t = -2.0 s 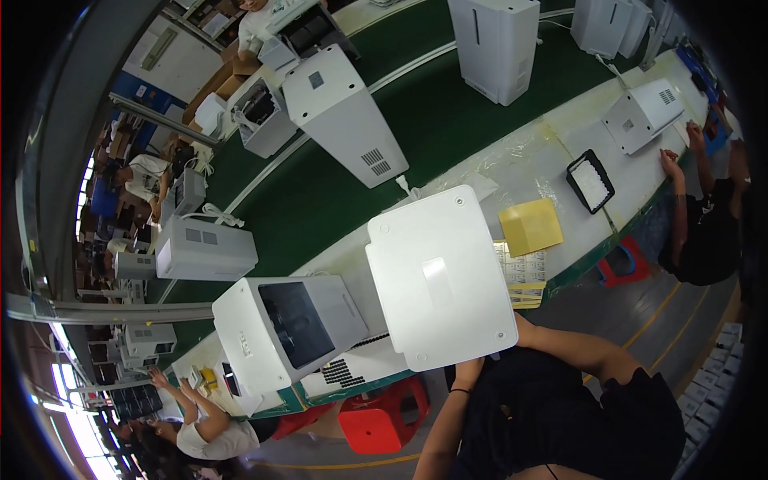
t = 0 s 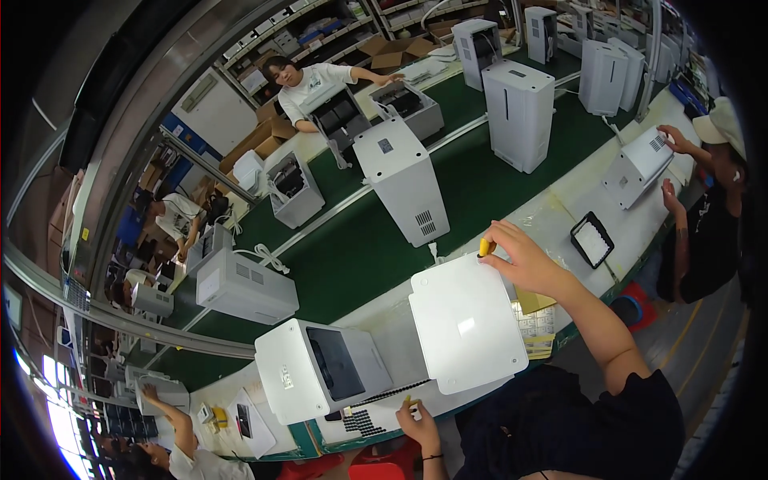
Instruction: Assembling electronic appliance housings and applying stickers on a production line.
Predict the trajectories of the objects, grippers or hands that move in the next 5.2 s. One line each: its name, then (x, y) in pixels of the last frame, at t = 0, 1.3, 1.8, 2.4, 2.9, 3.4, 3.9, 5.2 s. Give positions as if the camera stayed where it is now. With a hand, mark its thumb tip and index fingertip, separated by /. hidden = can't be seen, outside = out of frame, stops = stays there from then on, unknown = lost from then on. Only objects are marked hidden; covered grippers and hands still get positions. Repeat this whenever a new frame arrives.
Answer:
white appliance housing: (468, 324) (465, 325) (469, 324) (461, 319) (457, 327) (451, 330) (436, 335) (436, 335)
yellow label sheet: (534, 298) (534, 298) (534, 298) (534, 298) (534, 298) (534, 298) (530, 289) (522, 286)
left hand: (420, 405)/(409, 399) (410, 288)/(397, 275) (421, 307)/(420, 295) (399, 395)/(365, 389) (425, 404)/(382, 396) (428, 397)/(416, 391) (429, 409)/(411, 399) (456, 395)/(429, 370)
right hand: (485, 263)/(489, 253) (472, 266)/(472, 246) (477, 268)/(483, 252) (520, 369)/(523, 355) (509, 387)/(517, 369) (503, 393)/(515, 377) (536, 301)/(547, 283) (556, 310)/(562, 292)

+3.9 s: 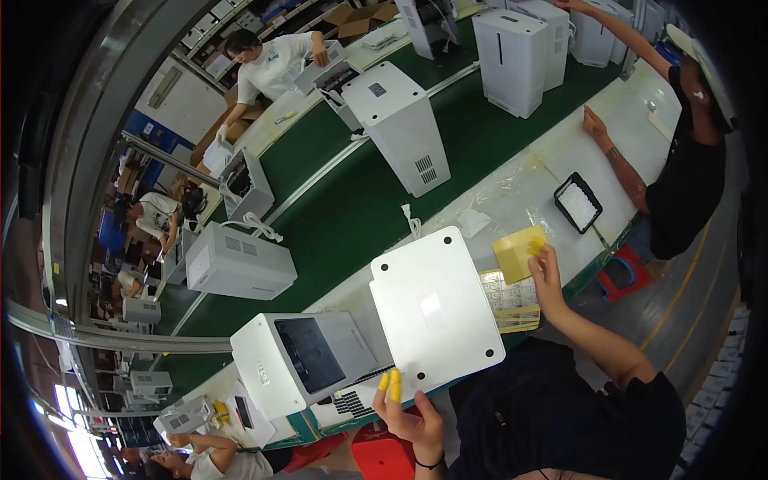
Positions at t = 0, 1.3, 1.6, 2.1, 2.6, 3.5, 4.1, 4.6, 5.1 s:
white appliance housing: (436, 310) (436, 310) (436, 310) (436, 310) (436, 310) (436, 310) (436, 310) (420, 317) (417, 318)
yellow label sheet: (521, 253) (510, 253) (537, 318) (535, 374) (511, 380) (458, 390) (435, 400) (457, 400) (459, 395)
silver label sticker: hidden hidden hidden hidden hidden hidden hidden (430, 337) (413, 328)
left hand: (422, 390)/(402, 381) (448, 378)/(416, 354) (516, 373)/(457, 315) (545, 393)/(552, 354) (513, 392)/(519, 379) (423, 421)/(429, 413) (417, 420)/(423, 415) (433, 420)/(437, 404) (436, 413)/(441, 398)
right hand: (528, 267)/(538, 248) (550, 281)/(556, 262) (599, 389)/(612, 376) (574, 402)/(583, 398) (516, 387)/(520, 353) (468, 397)/(471, 386) (461, 384)/(456, 383) (432, 337)/(425, 317) (409, 324)/(401, 297)

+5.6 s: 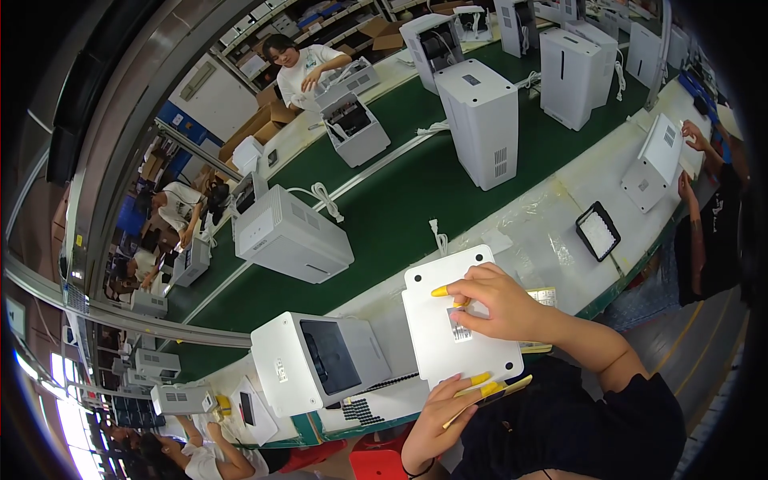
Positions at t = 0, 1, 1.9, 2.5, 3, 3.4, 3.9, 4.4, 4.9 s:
white appliance housing: (461, 318) (455, 321) (390, 195) (411, 150) (398, 160) stops
white appliance housing with open side: (314, 360) (314, 360) (314, 360) (314, 360) (314, 360) (308, 356) (384, 307) (389, 305) (355, 317)
yellow label sheet: (490, 398) (477, 404) (411, 411) (387, 351) (306, 411) (335, 439) (396, 416) (354, 372) (350, 370)
silver label sticker: (460, 324) (454, 324) (383, 196) (395, 120) (366, 132) stops
left hand: (476, 407)/(482, 392) (470, 408)/(476, 394) (426, 396)/(429, 383) (420, 366)/(421, 358) (359, 433)/(350, 419) (378, 433)/(376, 426) (401, 409)/(398, 401) (347, 374)/(341, 374) (405, 404)/(376, 409)
right hand: (457, 320)/(453, 297) (475, 275)/(478, 238) (401, 169)/(405, 143) (419, 122)/(430, 105) (330, 333)/(327, 334) (299, 350)/(300, 349) (387, 277)/(387, 280) (442, 263)/(439, 254) (479, 370)/(474, 351)

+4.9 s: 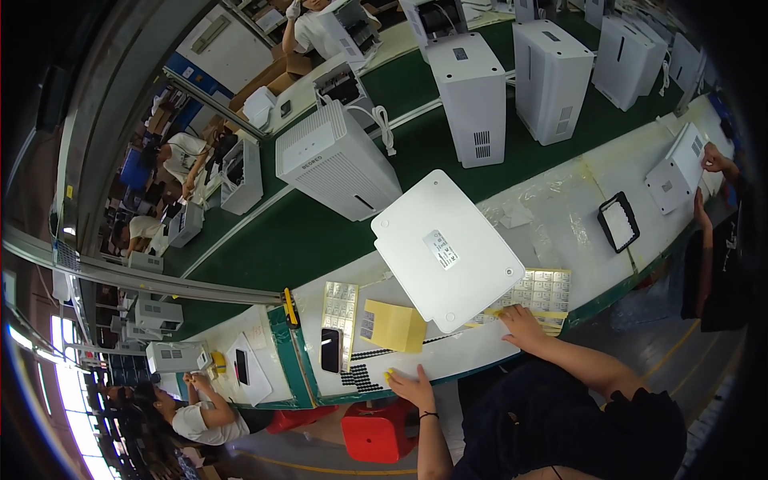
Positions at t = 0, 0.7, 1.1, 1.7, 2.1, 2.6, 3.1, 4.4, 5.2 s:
white appliance housing with open side: (446, 250) (446, 250) (446, 250) (446, 250) (446, 250) (446, 250) (446, 250) (406, 269) (400, 271)
white backing sheet: (462, 353) (463, 356) (525, 328) (553, 305) stops
left hand: (421, 367)/(391, 371) (425, 368)/(411, 358) (440, 346)/(430, 334) (448, 348)/(446, 338) (448, 344)/(450, 333) (411, 334)/(405, 328) (358, 241)/(349, 237) (361, 241)/(332, 229) (360, 243)/(328, 236)
right hand: (504, 335)/(501, 315) (498, 337)/(497, 330) (572, 295)/(571, 285) (486, 332)/(483, 328) (461, 340)/(459, 338) (456, 344)/(457, 338) (453, 353)/(453, 344) (464, 218)/(470, 210) (408, 209)/(409, 187)

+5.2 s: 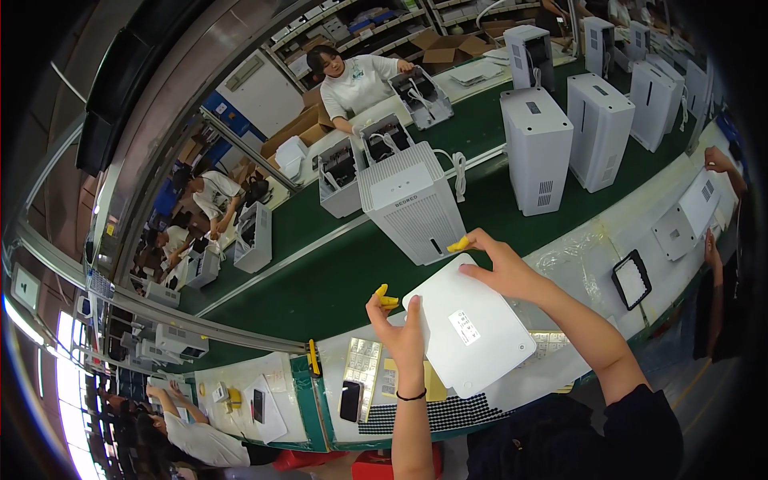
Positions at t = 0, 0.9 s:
left hand: (416, 299)/(385, 292) (423, 364)/(397, 353)

